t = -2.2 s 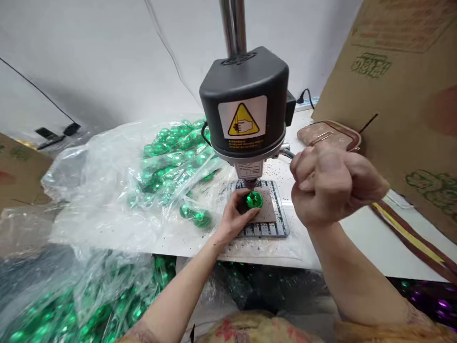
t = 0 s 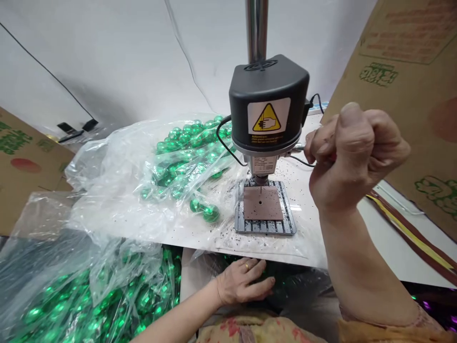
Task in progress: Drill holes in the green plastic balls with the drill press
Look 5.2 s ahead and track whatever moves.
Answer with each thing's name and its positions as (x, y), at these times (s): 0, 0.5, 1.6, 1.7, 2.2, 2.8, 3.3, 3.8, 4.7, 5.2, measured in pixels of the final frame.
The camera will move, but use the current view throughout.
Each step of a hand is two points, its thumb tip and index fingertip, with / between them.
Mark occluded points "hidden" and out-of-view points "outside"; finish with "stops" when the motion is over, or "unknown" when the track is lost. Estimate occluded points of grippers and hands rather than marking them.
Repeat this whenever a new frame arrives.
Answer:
shiny green plastic ball: hidden (215, 168) (239, 180) (242, 183) (255, 194) (261, 198) (262, 197) (262, 197) (261, 198) (271, 262)
left hand: (265, 294)/(276, 285) (220, 175)/(225, 172) (236, 175)/(233, 172) (242, 180)/(237, 175) (259, 196)/(253, 184) (266, 206)/(259, 189) (266, 206)/(259, 189) (266, 206)/(259, 190) (267, 206)/(259, 189) (268, 275)/(279, 267)
right hand: (345, 109)/(335, 156) (342, 114)/(333, 159) (345, 120)/(331, 162) (345, 120)/(333, 163) (350, 119)/(332, 163) (344, 91)/(337, 143) (339, 144)/(329, 180) (327, 157)/(336, 191) (333, 148)/(334, 184) (343, 98)/(342, 151)

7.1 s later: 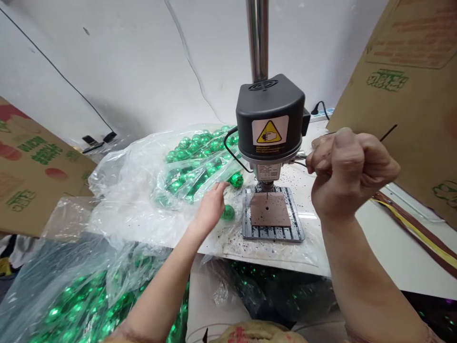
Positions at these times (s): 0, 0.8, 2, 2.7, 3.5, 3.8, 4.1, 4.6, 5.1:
shiny green plastic ball: (227, 212) (225, 204) (254, 201) (263, 201) (268, 203) stops
left hand: (221, 195)/(231, 188) (233, 212)/(233, 200) (258, 199)/(250, 192) (268, 205)/(261, 193) (275, 209)/(267, 194) stops
right hand: (336, 134)/(332, 172) (338, 137)/(334, 177) (342, 142)/(330, 178) (345, 137)/(332, 177) (339, 140)/(332, 180) (337, 154)/(334, 190) (332, 160)/(340, 194) (326, 174)/(339, 201) (335, 140)/(339, 180)

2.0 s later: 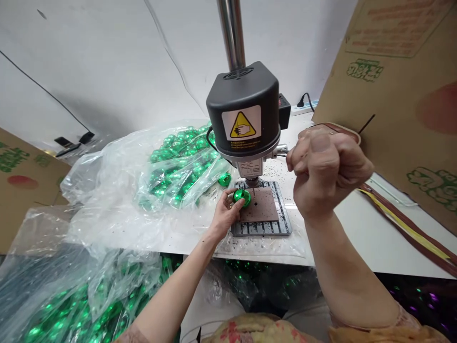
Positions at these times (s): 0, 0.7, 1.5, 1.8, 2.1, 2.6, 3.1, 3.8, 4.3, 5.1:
shiny green plastic ball: (241, 198) (251, 197) (255, 199) (256, 199) (256, 199) (256, 199) (256, 198) (268, 276) hidden hidden
shiny green plastic ball: (224, 179) (224, 179) (224, 179) (224, 179) (224, 179) (224, 179) (224, 179) (224, 179) (225, 180) (245, 202)
left hand: (244, 197)/(237, 190) (255, 201)/(248, 190) (262, 205)/(254, 190) (262, 206)/(254, 191) (262, 206)/(254, 191) (262, 206)/(254, 191) (263, 206)/(254, 191) (267, 297)/(283, 292) (228, 189)/(235, 185) (246, 209)/(242, 194)
right hand: (316, 135)/(307, 174) (318, 130)/(310, 172) (313, 132)/(310, 175) (312, 148)/(313, 185) (309, 155)/(319, 189) (303, 169)/(319, 197) (310, 133)/(317, 176) (311, 95)/(318, 144) (313, 100)/(313, 152) (314, 106)/(311, 155)

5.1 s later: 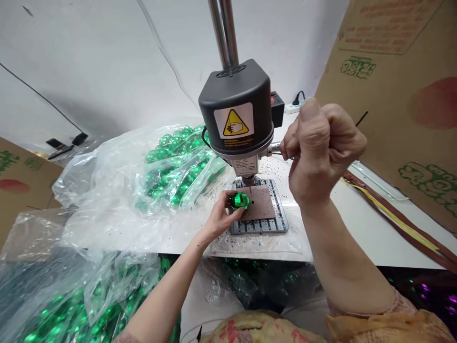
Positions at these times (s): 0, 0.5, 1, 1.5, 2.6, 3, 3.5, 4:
shiny green plastic ball: (241, 201) (250, 198) (254, 198) (252, 197) (252, 196) (255, 235) hidden hidden
left hand: (243, 208)/(239, 193) (252, 205)/(249, 189) (259, 205)/(250, 190) (259, 205)/(250, 190) (260, 206)/(249, 190) (267, 255)/(262, 235) (247, 246)/(255, 247) (208, 175)/(207, 169)
right hand: (303, 104)/(303, 152) (304, 102)/(304, 153) (301, 99)/(305, 149) (304, 142)/(306, 180) (299, 155)/(311, 189) (298, 97)/(309, 144) (302, 102)/(306, 151) (303, 105)/(305, 153)

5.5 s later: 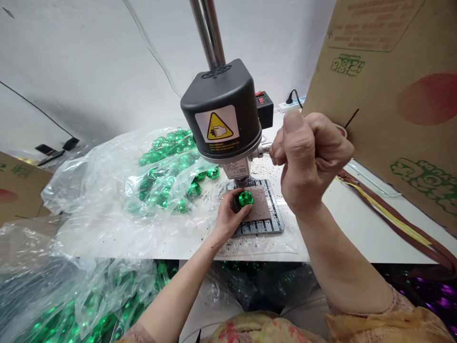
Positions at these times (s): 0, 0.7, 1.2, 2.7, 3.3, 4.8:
shiny green plastic ball: (245, 199) (248, 199) (248, 200) (254, 247) hidden hidden
shiny green plastic ball: (213, 172) (213, 172) (213, 172) (213, 172) (207, 179) (244, 195)
left hand: (250, 204)/(243, 191) (254, 205)/(246, 190) (254, 206)/(246, 190) (265, 257)/(254, 236) (220, 191)/(222, 184) (248, 199)/(241, 186)
right hand: (287, 113)/(298, 163) (287, 133)/(299, 174) (290, 153)/(301, 187) (284, 109)/(301, 157) (289, 111)/(291, 160) (289, 118)/(296, 163)

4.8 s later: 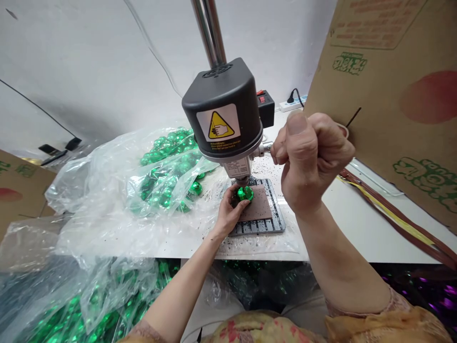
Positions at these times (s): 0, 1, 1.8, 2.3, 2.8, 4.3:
shiny green plastic ball: (196, 189) (196, 189) (196, 189) (196, 189) (196, 189) (222, 200)
left hand: (249, 199)/(241, 185) (255, 207)/(246, 190) (255, 207)/(246, 191) (255, 208)/(245, 191) (253, 206)/(243, 192) (211, 187)/(221, 185)
right hand: (290, 117)/(297, 162) (286, 118)/(293, 165) (286, 161)/(301, 191) (286, 171)/(300, 196) (287, 121)/(299, 168) (292, 125)/(290, 164)

